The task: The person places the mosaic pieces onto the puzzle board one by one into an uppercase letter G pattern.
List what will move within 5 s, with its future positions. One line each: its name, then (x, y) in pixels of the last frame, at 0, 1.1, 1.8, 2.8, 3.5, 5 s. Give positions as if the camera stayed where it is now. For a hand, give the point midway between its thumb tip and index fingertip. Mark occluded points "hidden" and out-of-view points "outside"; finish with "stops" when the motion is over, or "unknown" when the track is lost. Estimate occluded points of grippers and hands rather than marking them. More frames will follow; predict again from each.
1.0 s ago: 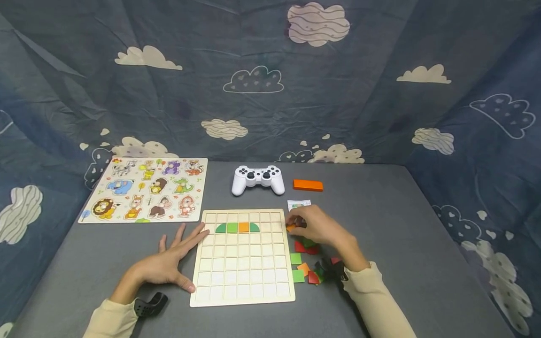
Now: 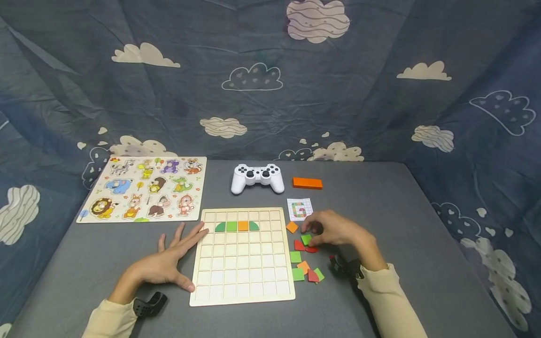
light green square tile: (307, 239) (307, 236) (291, 227) (240, 233) (219, 237) (219, 238)
right hand: (313, 238) (313, 234) (296, 223) (246, 228) (228, 230) (249, 229)

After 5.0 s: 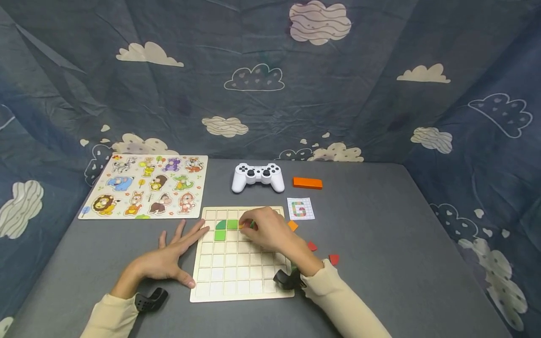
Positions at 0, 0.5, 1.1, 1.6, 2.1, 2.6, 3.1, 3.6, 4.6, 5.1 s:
orange square tile: (292, 225) (292, 226) (292, 226) (294, 227) (295, 230) (281, 229) (261, 234) (232, 242) (220, 248) (219, 248)
right hand: (249, 227) (269, 226) (295, 227) (299, 228) (301, 231) (288, 230) (267, 234) (241, 242) (229, 247) (227, 249)

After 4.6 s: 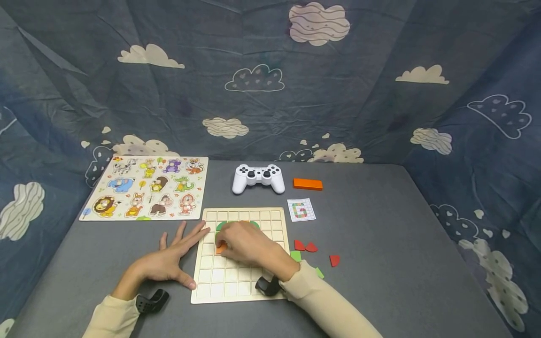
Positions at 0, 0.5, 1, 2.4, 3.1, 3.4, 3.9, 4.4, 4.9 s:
light green square tile: (296, 255) (296, 255) (296, 255) (296, 257) (299, 254) (300, 253) (294, 249) (272, 251) (241, 254)
right hand: (230, 248) (228, 250) (233, 250) (299, 255) (304, 255) (306, 255) (299, 250) (279, 252) (249, 254)

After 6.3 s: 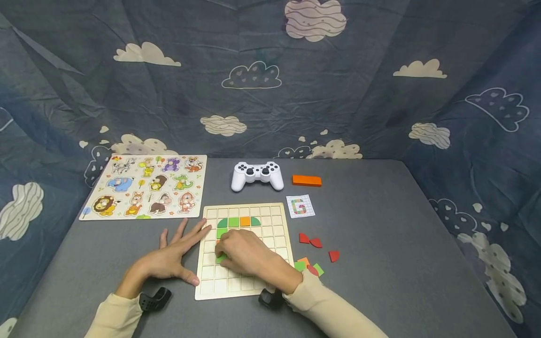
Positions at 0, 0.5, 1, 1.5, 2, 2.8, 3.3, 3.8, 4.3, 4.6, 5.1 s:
red quarter-circle tile: (334, 255) (334, 255) (334, 255) hidden hidden (335, 256) (333, 253) (325, 250) (306, 245) (289, 245) (255, 252)
right hand: (229, 258) (233, 261) (252, 254) (293, 252) (331, 252) (338, 256) (339, 252) (329, 246) (313, 243) (296, 243) (265, 248)

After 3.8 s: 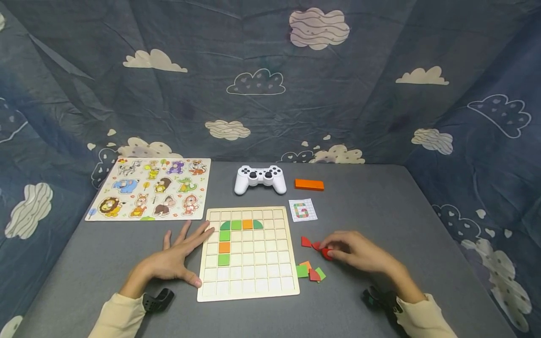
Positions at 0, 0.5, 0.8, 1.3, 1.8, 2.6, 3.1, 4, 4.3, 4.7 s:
red quarter-circle tile: (327, 253) (308, 248) (291, 248) (258, 254) (243, 259) (224, 272) stops
right hand: (330, 250) (314, 246) (298, 246) (267, 251) (248, 254) (234, 267) stops

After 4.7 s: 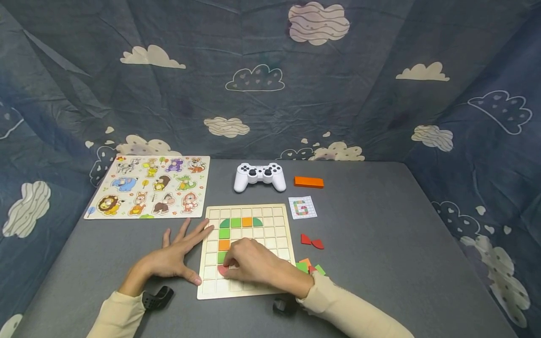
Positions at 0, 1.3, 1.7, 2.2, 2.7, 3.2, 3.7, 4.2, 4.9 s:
light green square tile: (302, 267) (302, 267) (303, 268) (302, 268) (304, 265) (294, 265) (280, 264) (265, 265) (243, 266)
right hand: (233, 268) (297, 264) (308, 268) (310, 268) (310, 266) (302, 265) (287, 265) (271, 266) (251, 266)

